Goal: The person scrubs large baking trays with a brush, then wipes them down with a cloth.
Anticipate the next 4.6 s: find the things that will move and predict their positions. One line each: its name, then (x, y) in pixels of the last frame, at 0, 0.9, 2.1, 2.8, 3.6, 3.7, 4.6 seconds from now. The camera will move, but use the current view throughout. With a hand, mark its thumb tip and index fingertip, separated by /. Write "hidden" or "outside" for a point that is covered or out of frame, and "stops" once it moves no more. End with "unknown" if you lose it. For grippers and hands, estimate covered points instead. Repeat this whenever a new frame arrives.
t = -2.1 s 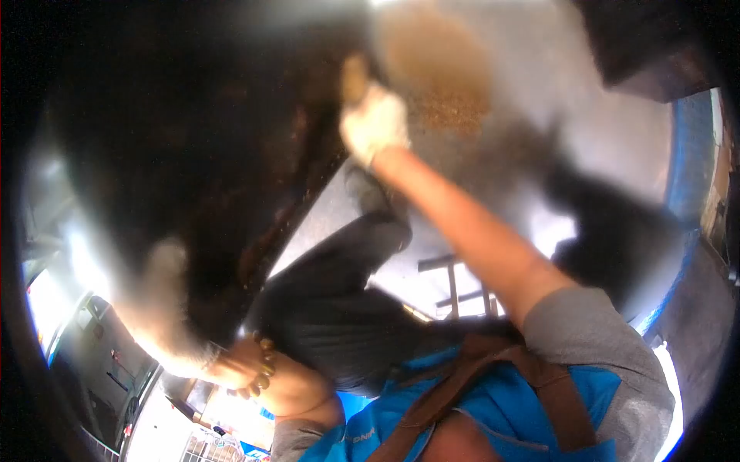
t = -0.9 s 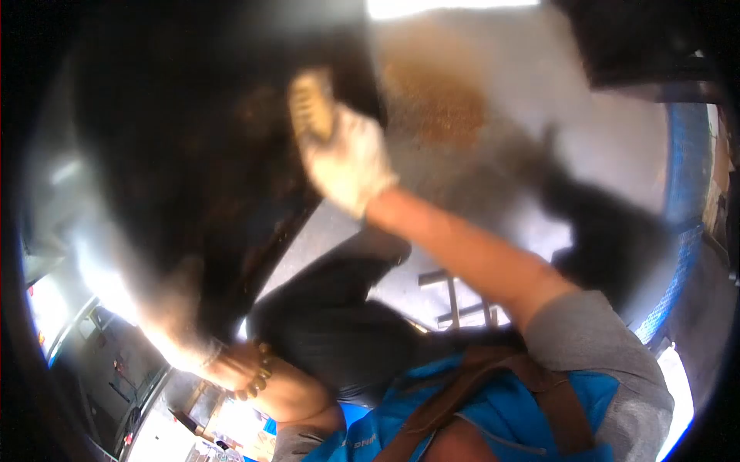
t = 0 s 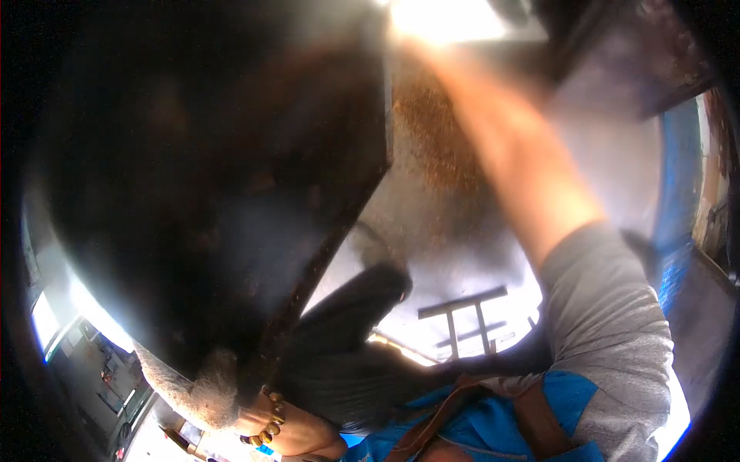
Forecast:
large black baking tray: (220, 173) (235, 218) (230, 215) (219, 201) hidden hidden hidden
beige slotted scrubbing brush: hidden (398, 144) (387, 139) (356, 114) (382, 119) (383, 122) hidden
left hand: (187, 334)/(138, 315) (225, 261)/(176, 200) (182, 306)/(132, 269) (181, 323)/(135, 298) unknown
right hand: (386, 33)/(389, 34) (410, 151)/(408, 147) (386, 130)/(390, 127) (356, 134)/(364, 100) (373, 123)/(382, 115) (377, 125)/(385, 119) (367, 83)/(378, 72)

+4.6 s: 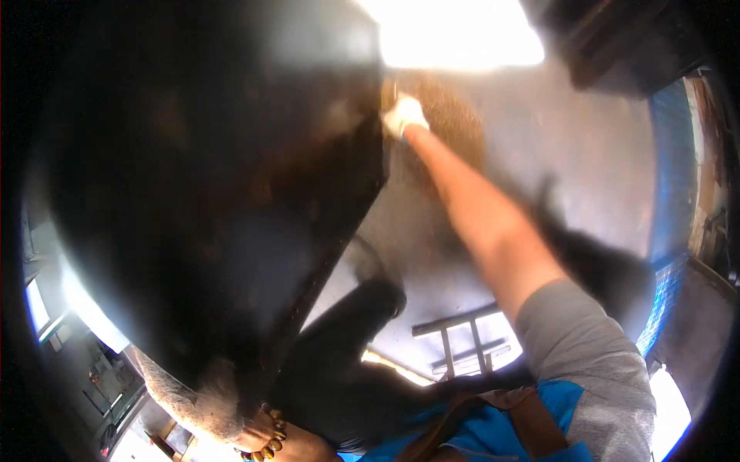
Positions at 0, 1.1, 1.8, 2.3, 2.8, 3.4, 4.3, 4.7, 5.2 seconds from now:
large black baking tray: hidden (178, 289) (274, 287) (301, 409) (312, 447) (342, 439) hidden hidden hidden
right hand: (382, 110)/(392, 99) (313, 326)/(283, 332) (440, 177)/(506, 54) unknown

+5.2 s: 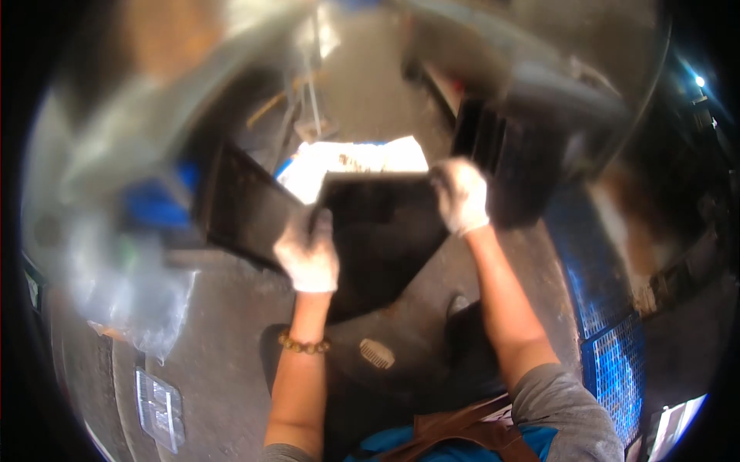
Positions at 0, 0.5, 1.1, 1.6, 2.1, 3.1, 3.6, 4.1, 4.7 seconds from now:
large black baking tray: (379, 237) (346, 223) (345, 187) (442, 200) (446, 171) (446, 206) (454, 213) (463, 160) (481, 178)
left hand: (321, 212)/(315, 206) (248, 222)/(242, 215) (190, 185)/(183, 192) (467, 179)/(479, 139) (504, 153)/(519, 110) (405, 298)/(417, 288) (348, 249)/(339, 237) (416, 183)/(406, 160) (476, 330)/(486, 299)
right hand: (437, 182)/(437, 172) (447, 166)/(450, 163) (446, 213)/(440, 219) (515, 189)/(505, 201) (504, 191)/(499, 202) (514, 182)/(513, 173) (527, 191)/(529, 177) (512, 189)/(507, 199) (514, 185)/(504, 193)

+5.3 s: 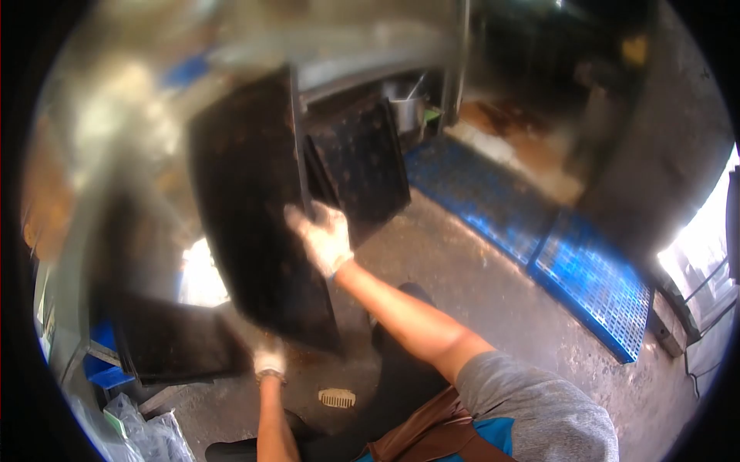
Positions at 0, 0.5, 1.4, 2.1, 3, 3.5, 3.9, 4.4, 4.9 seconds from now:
large black baking tray: (254, 208) (257, 229) (236, 254) (337, 251) (371, 237) (378, 226) (378, 206) (364, 208) (349, 210)
left hand: (283, 347)/(266, 338) (211, 337)/(219, 337) (159, 280)/(150, 274) (294, 265)/(270, 257) (360, 264)/(363, 248) (294, 329)/(290, 318) (258, 347)/(257, 337) unknown
right hand: (290, 209)/(297, 219) (306, 212)/(302, 211) (299, 218)/(311, 205) (394, 199)/(403, 177) (416, 179)/(414, 183) (414, 178)/(413, 179) (419, 145)/(420, 148) unknown

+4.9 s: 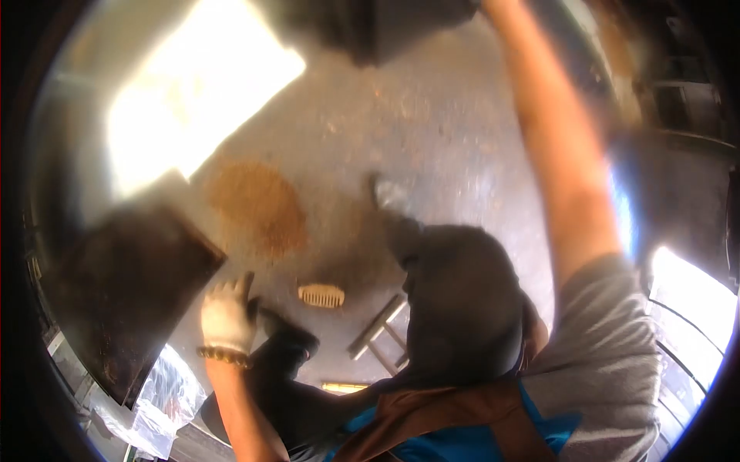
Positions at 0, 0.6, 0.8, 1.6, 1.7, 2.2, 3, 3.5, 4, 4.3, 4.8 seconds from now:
large black baking tray: (422, 21) (201, 151) stops
large black baking tray: (129, 295) (129, 295) (129, 295) (129, 295) (129, 295) (129, 295) (129, 295) (134, 311) (126, 294) stops
left hand: (256, 300)/(249, 274) (244, 324)/(234, 297) (237, 329)/(227, 300) (233, 328)/(219, 302) (223, 327)/(213, 299) (114, 394)/(103, 392) (127, 403)/(117, 405) (112, 393)/(103, 397) (100, 371)/(96, 374) (96, 370)/(92, 364) (99, 371)/(94, 368)
right hand: outside (373, 83)/(364, 68) (376, 89)/(364, 68) (367, 87)/(373, 71) (361, 92)/(367, 84) (267, 184)/(267, 169) (309, 305)/(306, 299) (307, 310)/(300, 302) (309, 304)/(304, 299) (315, 304)/(309, 298) (314, 298)/(305, 286)

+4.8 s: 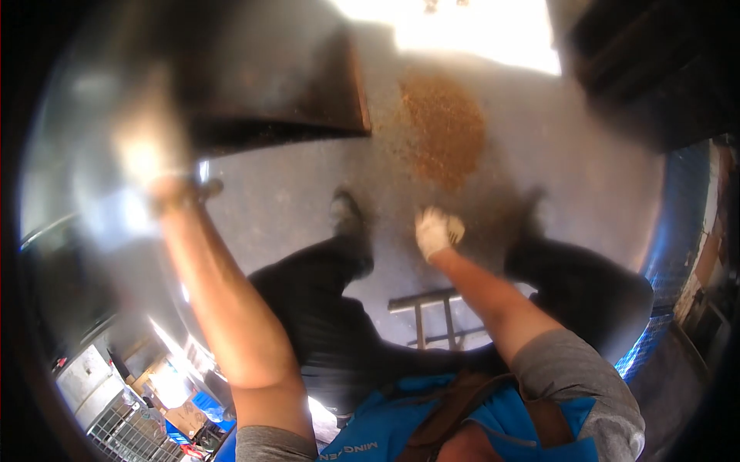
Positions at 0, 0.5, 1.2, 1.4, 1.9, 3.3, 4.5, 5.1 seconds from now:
beige slotted scrubbing brush: (449, 228) (446, 192) (208, 100) (186, 129) (384, 132) (198, 116) (292, 113) (294, 155)
large black baking tray: (266, 64) (266, 63) (276, 79) (261, 96) (251, 105) (259, 102) (239, 112) (243, 102)
left hand: (165, 72)/(156, 72) (162, 68)/(154, 78) (121, 115)/(161, 100) (134, 122)/(135, 93) (123, 134)/(129, 126) (143, 122)/(144, 122) (156, 154)/(139, 128) (150, 131)/(139, 107)
right hand: (425, 226)/(425, 210) (441, 186)/(449, 187) (194, 43)/(223, 48) (150, 78)/(167, 63) (381, 107)/(384, 102) (202, 100)/(206, 101) (306, 92)/(302, 106) (289, 144)/(294, 148)

